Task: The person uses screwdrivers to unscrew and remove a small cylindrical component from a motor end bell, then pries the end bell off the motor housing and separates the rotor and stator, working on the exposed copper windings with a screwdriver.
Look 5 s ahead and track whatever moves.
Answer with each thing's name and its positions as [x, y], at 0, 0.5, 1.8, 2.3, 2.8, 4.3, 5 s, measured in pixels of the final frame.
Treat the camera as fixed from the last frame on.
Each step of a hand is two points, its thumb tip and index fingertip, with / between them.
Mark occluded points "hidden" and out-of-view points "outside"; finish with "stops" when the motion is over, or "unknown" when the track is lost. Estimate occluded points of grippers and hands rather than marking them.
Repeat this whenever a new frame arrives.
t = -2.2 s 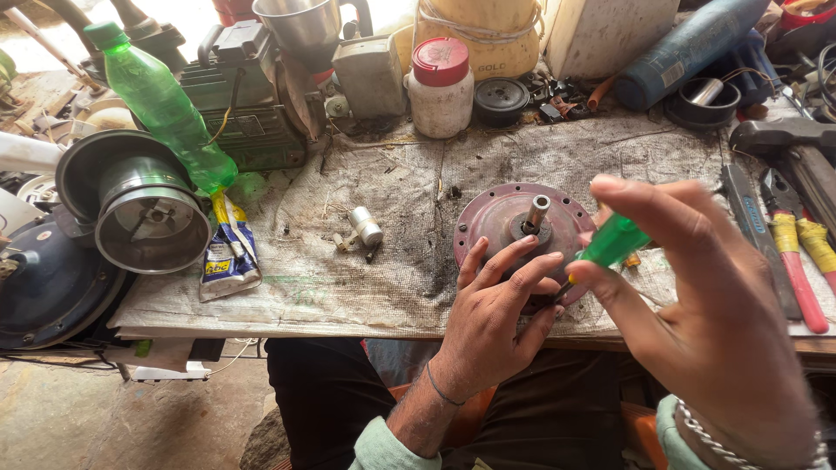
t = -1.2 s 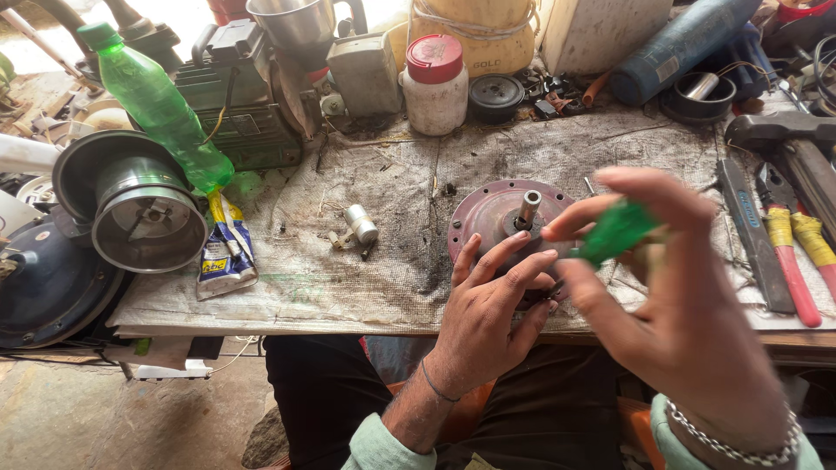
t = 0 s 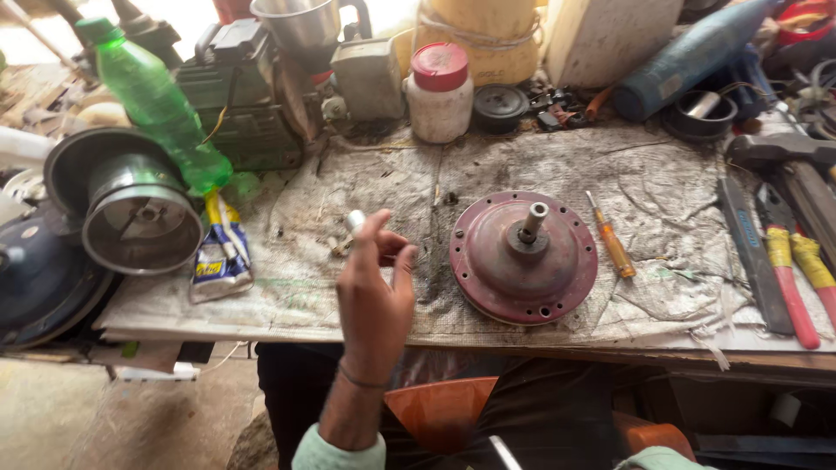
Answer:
green-handled screwdriver: [507, 457] [546, 451] [647, 213] [622, 214] [626, 232] [599, 259] [582, 244]
left hand: [416, 246]/[393, 208] [375, 260]/[359, 215] [463, 309]/[449, 240] [529, 318]/[514, 282] [554, 319]/[538, 301] [548, 313]/[534, 303] [538, 317]/[546, 252]
right hand: outside/[522, 424] outside/[506, 452] [651, 211]/[720, 111] [626, 205]/[700, 120] [608, 234]/[697, 150] [633, 250]/[595, 238] [555, 268]/[587, 175]

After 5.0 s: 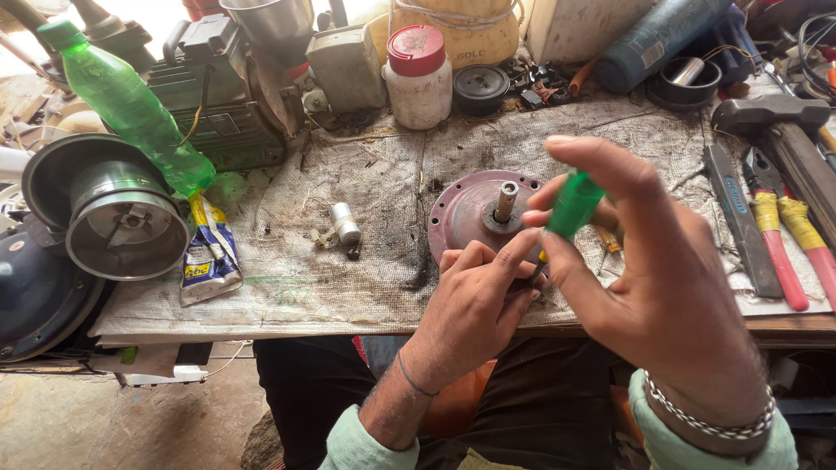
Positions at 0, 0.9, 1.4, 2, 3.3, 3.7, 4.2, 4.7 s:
green-handled screwdriver: [563, 222] [564, 229] [550, 239] [559, 236] [720, 193] [734, 185] [718, 137] [653, 179]
left hand: [531, 299]/[534, 233] [529, 301]/[535, 228] [530, 300]/[541, 229] [529, 298]/[542, 230] [529, 297]/[548, 239] [516, 272]/[526, 237] [351, 257]/[336, 215] [486, 252]/[418, 188]
right hand: [539, 248]/[563, 151] [543, 238]/[590, 127] [537, 249]/[568, 153] [549, 255]/[583, 146] [755, 162]/[755, 142] [768, 161]/[772, 138] [713, 146]/[766, 106] [657, 203]/[689, 176]

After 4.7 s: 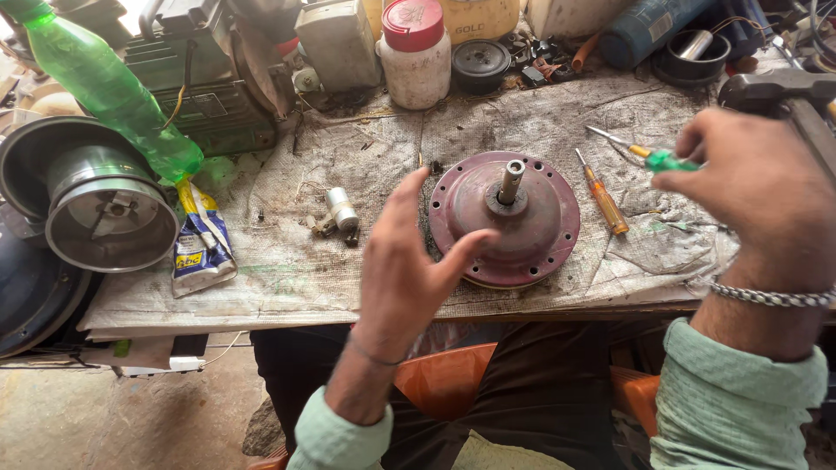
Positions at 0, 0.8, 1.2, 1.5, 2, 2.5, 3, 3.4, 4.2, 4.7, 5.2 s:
green-handled screwdriver: [657, 159] [625, 190] stops
left hand: [487, 236]/[416, 171] [523, 176]/[451, 161] [520, 247]/[442, 139] [496, 294]/[431, 147] [497, 292]/[438, 151] [499, 296]/[440, 156] [498, 291]/[449, 167] [497, 294]/[444, 163] [493, 293]/[439, 161] [491, 297]/[449, 182] [496, 295]/[454, 179]
right hand: [657, 183]/[690, 156] [561, 268]/[560, 152] [527, 292]/[533, 152] [522, 292]/[547, 167] [514, 289]/[548, 168] [520, 295]/[546, 167] [513, 293]/[550, 163] [518, 294]/[554, 161] [519, 290]/[555, 170] [518, 297]/[559, 179] [527, 295]/[563, 172]

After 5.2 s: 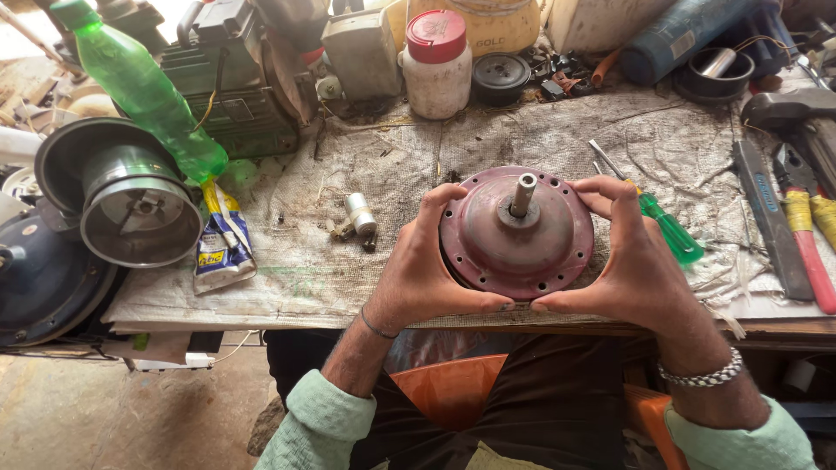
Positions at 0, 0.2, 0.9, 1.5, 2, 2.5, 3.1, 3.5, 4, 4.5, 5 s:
green-handled screwdriver: [649, 206] [649, 206] [614, 248] [592, 275] [353, 311] [452, 315] [396, 319] [397, 328] [375, 294] [370, 283] [364, 277]
small orange screwdriver: [600, 170] [600, 170] [672, 172] [631, 235] [621, 210] [634, 205] [638, 216] [636, 218] [647, 213] [649, 212] [639, 193]
left hand: [509, 305]/[470, 188] [507, 309]/[467, 181] [516, 287]/[453, 194] [598, 330]/[562, 246] [355, 327]/[363, 290] [325, 302]/[473, 277] [391, 350]/[409, 293] [392, 356]/[413, 302] [374, 310]/[405, 271] [378, 298]/[408, 265] [364, 296]/[406, 261]
right hand: [540, 306]/[581, 184] [576, 260]/[594, 180] [658, 196]/[681, 163] [647, 251]/[620, 201] [624, 213]/[625, 201] [644, 206]/[646, 201] [642, 222]/[636, 209] [643, 221]/[636, 209] [638, 224]/[624, 208] [629, 234]/[614, 215] [630, 214]/[607, 195]

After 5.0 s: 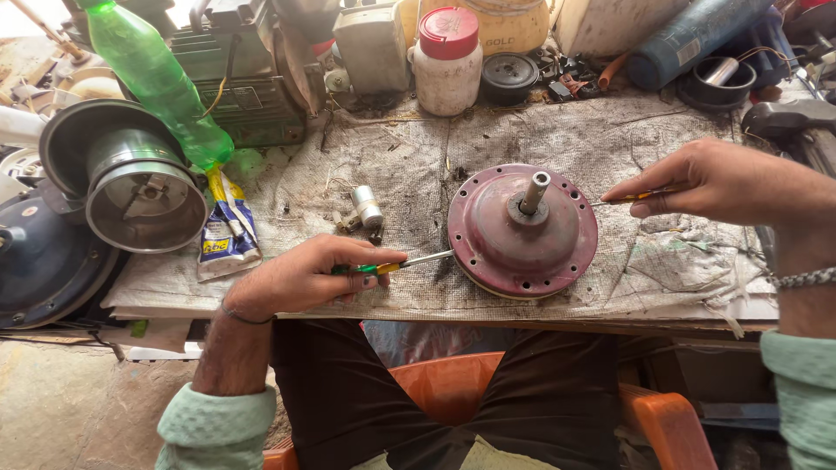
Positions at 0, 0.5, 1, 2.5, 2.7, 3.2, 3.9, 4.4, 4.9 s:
green-handled screwdriver: [370, 269] [361, 258] [359, 248] [354, 250] [394, 245] [404, 243] [361, 249] [372, 253] [387, 248]
small orange screwdriver: [640, 196] [639, 204] [612, 216] [606, 224] [605, 223] [596, 216] [587, 175] [597, 206] [592, 210]
left hand: [366, 289]/[409, 255] [375, 279]/[404, 253] [372, 262]/[411, 240] [384, 263]/[404, 245] [382, 258]/[401, 245] [380, 257]/[397, 247] [384, 263]/[406, 250] [379, 268]/[406, 252] [372, 260]/[392, 253]
right hand: [630, 217]/[607, 198] [643, 225]/[618, 208] [615, 223]/[595, 218] [599, 235]/[590, 226] [603, 233]/[596, 226] [609, 220]/[598, 214] [588, 186]/[579, 176] [593, 221]/[574, 210] [606, 221]/[588, 221]

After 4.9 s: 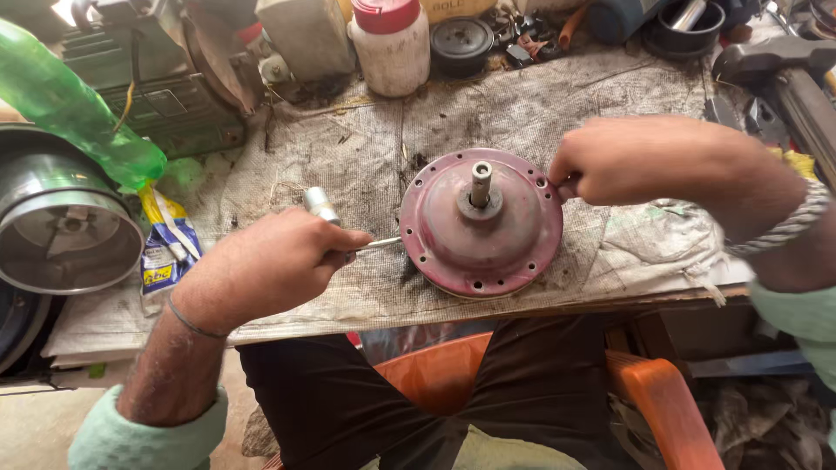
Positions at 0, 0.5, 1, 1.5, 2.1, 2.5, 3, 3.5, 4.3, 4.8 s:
green-handled screwdriver: [355, 248] [377, 244] [381, 241] [394, 213] [399, 216] [401, 215] [398, 255] [385, 250] [295, 219] [304, 243]
small orange screwdriver: [566, 180] [566, 175] [571, 200] [577, 225] [588, 203] [568, 199] [582, 217] [575, 220] [570, 197] hidden
left hand: [340, 264]/[362, 252] [340, 262]/[370, 246] [344, 259]/[370, 247] [353, 239]/[397, 209] [359, 244]/[400, 213] [377, 230]/[400, 218] [380, 268]/[403, 250] [377, 261]/[393, 252] [364, 234]/[371, 234] [358, 249]/[380, 248]
right hand: [581, 191]/[563, 192] [581, 188]/[564, 186] [574, 185]/[557, 181] [584, 239]/[564, 233] [572, 225]/[562, 215] [585, 210]/[564, 209] [577, 230]/[562, 224] [569, 235]/[565, 227] [558, 215]/[561, 207] [565, 207]/[568, 200]

